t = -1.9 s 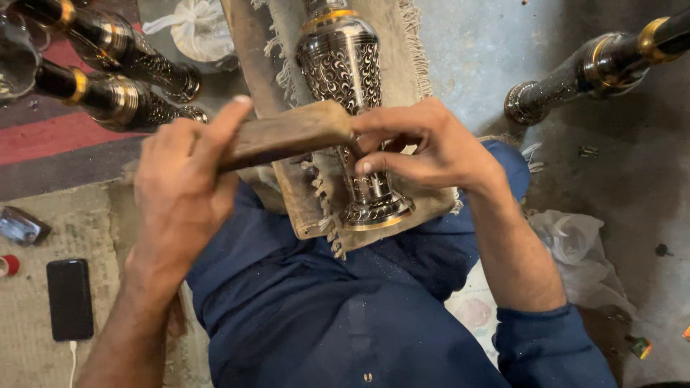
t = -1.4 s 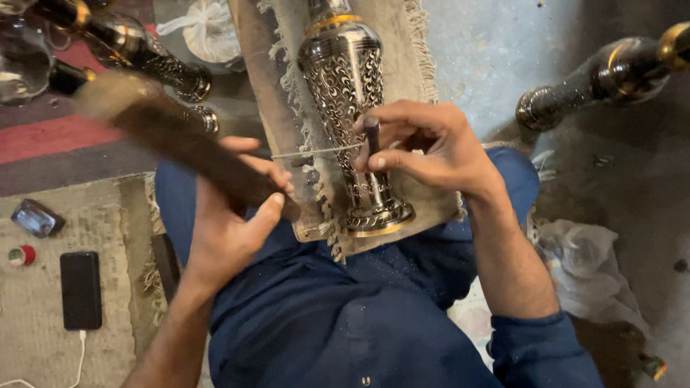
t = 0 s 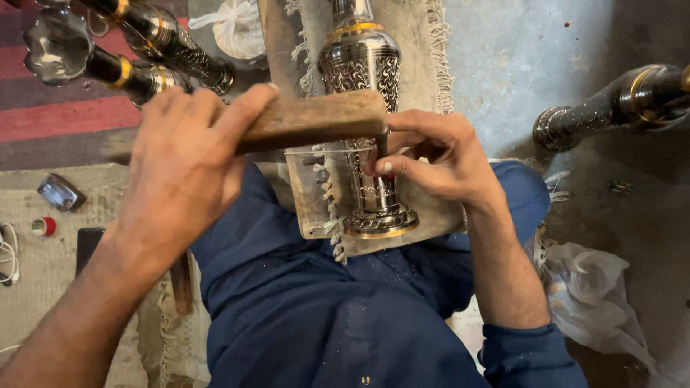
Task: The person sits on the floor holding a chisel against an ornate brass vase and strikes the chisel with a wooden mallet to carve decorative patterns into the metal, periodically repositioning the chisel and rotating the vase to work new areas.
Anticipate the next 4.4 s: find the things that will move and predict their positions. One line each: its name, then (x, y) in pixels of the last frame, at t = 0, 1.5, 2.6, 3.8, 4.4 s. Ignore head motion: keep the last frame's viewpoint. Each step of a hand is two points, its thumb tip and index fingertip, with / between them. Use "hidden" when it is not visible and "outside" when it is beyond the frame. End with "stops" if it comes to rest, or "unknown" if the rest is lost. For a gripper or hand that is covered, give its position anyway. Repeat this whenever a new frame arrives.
wooden mallet stick: (257, 127) (254, 129) (239, 229) (231, 158) (226, 159)
small dark metal chisel: (382, 147) (380, 160) (460, 121) (326, 152) (319, 152)
left hand: (242, 155)/(260, 87) (245, 149)/(264, 91) (418, 251)/(423, 232) (250, 200)/(236, 168) (236, 189)/(221, 133)
right hand: (385, 168)/(376, 122) (384, 176)/(371, 142) (449, 130)/(466, 90) (327, 171)/(322, 131) (323, 174)/(317, 135)

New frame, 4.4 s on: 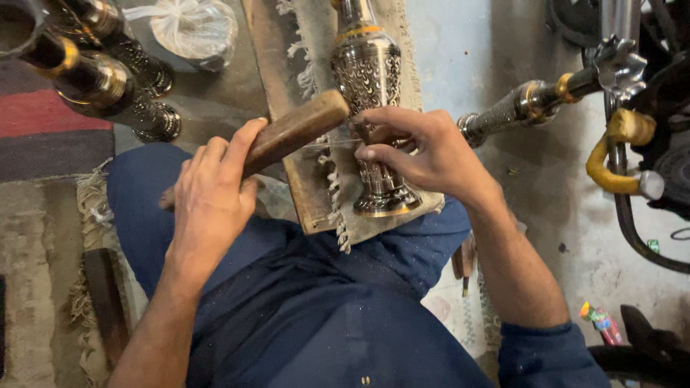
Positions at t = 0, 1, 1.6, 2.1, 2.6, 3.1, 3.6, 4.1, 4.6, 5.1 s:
wooden mallet stick: (262, 148) (271, 123) (282, 122) (282, 111) (229, 125) (279, 109) (302, 104) (305, 119) (300, 113) (299, 115)
small dark metal chisel: (363, 136) (364, 132) (366, 131) (368, 133) (390, 129) (385, 131) (384, 131) (387, 133) (386, 131) (390, 129)
left hand: (256, 183)/(256, 121) (264, 166)/(265, 99) (268, 161)/(266, 98) (271, 158)/(259, 90) (286, 173)/(266, 113) (281, 165)/(268, 101) (284, 160)/(297, 87) (282, 152)/(301, 83) (274, 143)/(294, 76) (270, 152)/(288, 83)
right hand: (367, 155)/(362, 121) (368, 150)/(367, 112) (370, 151)/(366, 115) (374, 150)/(368, 116) (387, 146)/(382, 111) (386, 151)/(383, 117) (388, 149)/(384, 117) (389, 150)/(386, 114) (389, 150)/(384, 117) (395, 148)/(389, 115)

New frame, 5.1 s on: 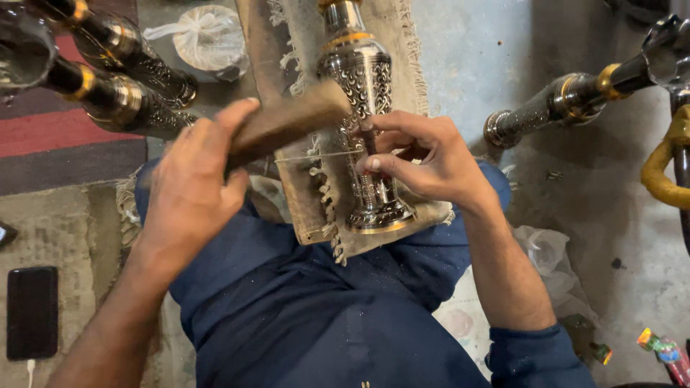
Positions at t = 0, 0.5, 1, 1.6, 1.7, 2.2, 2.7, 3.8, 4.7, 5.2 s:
wooden mallet stick: (262, 135) (256, 166) (259, 124) (282, 137) (273, 126) (282, 102) (272, 129) (280, 223) (245, 244) (259, 183)
small dark metal chisel: (369, 143) (364, 154) (381, 143) (378, 148) (377, 145) (379, 145) (383, 145) (436, 122) (361, 151) (345, 150)
left hand: (242, 170)/(249, 103) (247, 194)/(248, 138) (264, 179)/(244, 135) (263, 162)/(277, 87) (256, 159)/(276, 85) (261, 149)/(272, 74) (246, 152)/(281, 84) (311, 234)/(297, 190) (287, 234)/(271, 203) (269, 219)/(257, 182)
right hand: (375, 164)/(366, 128) (374, 171)/(362, 139) (384, 167)/(378, 128) (381, 166)/(375, 126) (381, 165)/(374, 127) (383, 166)/(376, 128) (385, 164)/(377, 127) (431, 133)/(436, 87) (363, 168)/(350, 131) (349, 171)/(342, 135)

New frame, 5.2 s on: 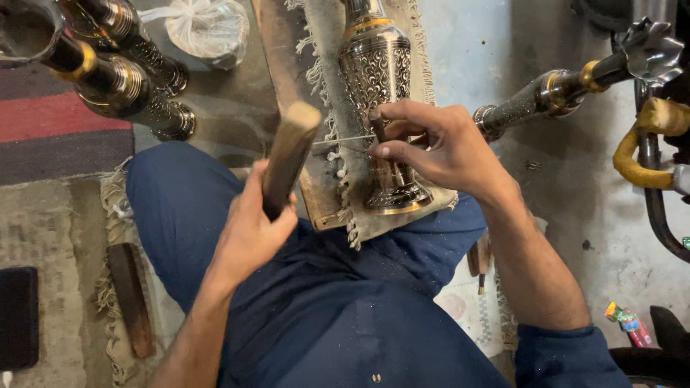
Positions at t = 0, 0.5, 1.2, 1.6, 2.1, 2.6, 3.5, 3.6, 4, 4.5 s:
wooden mallet stick: (284, 167) (275, 149) (284, 126) (286, 121) (286, 87) (282, 120) (293, 97) (309, 121) (308, 116) (304, 103)
small dark metal chisel: (378, 131) (376, 132) (377, 128) (377, 128) (378, 128) (381, 130) (395, 129) stops
left hand: (293, 203)/(282, 166) (265, 182)/(270, 117) (268, 159)/(267, 93) (270, 153)/(271, 85) (276, 153)/(266, 84) (270, 149)/(284, 81) (290, 159)/(286, 84) (288, 156)/(307, 82) (291, 148)/(310, 75) (281, 136)/(294, 63)
right hand: (382, 152)/(376, 117) (381, 149)/(373, 113) (381, 147)/(379, 109) (379, 146)/(376, 109) (384, 147)/(379, 112) (384, 147)/(377, 112) (398, 151)/(395, 112) stops

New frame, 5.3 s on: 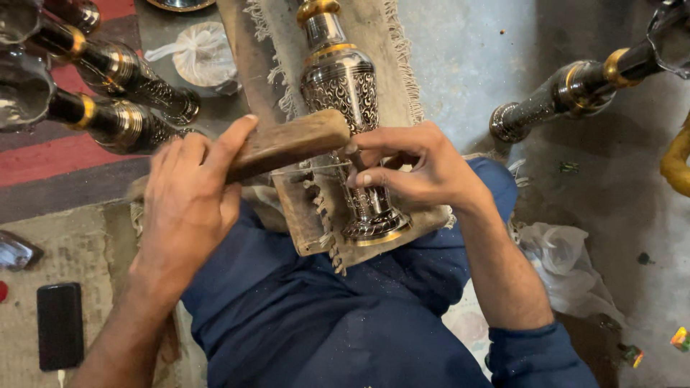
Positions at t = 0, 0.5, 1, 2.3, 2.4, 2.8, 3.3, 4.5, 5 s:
wooden mallet stick: (248, 154) (259, 163) (211, 156) (252, 128) (258, 148) (257, 149) (259, 146) (260, 262) (260, 262)
small dark metal chisel: (357, 162) (355, 168) (369, 157) (368, 156) (369, 157) (372, 157) (374, 154) (435, 123) (426, 153)
left hand: (229, 184)/(243, 121) (244, 191)/(247, 139) (281, 204)/(255, 157) (251, 177)/(258, 106) (239, 175)/(263, 108) (235, 177)/(254, 109) (236, 178)/(261, 105) (375, 255)/(374, 228) (397, 256)/(410, 248)
right hand: (364, 178)/(351, 143) (361, 184)/(348, 148) (374, 177)/(363, 145) (374, 172)/(362, 138) (373, 173)/(363, 138) (375, 172)/(362, 140) (378, 175)/(365, 141) (429, 135)/(433, 83) (419, 163)/(418, 126)

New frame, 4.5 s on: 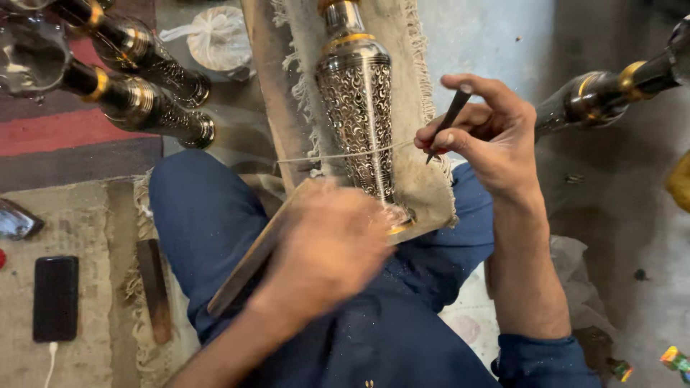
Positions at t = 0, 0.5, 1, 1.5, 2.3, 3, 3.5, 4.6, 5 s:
wooden mallet stick: (262, 246) (262, 246) (261, 244) (249, 166) (233, 161) (214, 130) (233, 150) (216, 188) (264, 255)
small dark metal chisel: (447, 122) (437, 150) (345, 156) (344, 155) (346, 150) (346, 149) (350, 151) (455, 107) (449, 138)
left hand: (377, 249)/(379, 221) (400, 251)/(413, 244) (271, 265)/(264, 231) (252, 200)/(234, 143) (240, 189)/(223, 123) (236, 179)/(223, 115) (237, 174)/(232, 110) (228, 223)/(210, 172) (256, 190)/(256, 168)
right hand: (440, 134)/(449, 82) (429, 160)/(431, 123) (349, 176)/(335, 138) (350, 174)/(339, 140) (350, 171)/(346, 131) (349, 170)/(343, 131) (353, 171)/(347, 132) (442, 118)/(447, 89) (443, 154)/(433, 135)

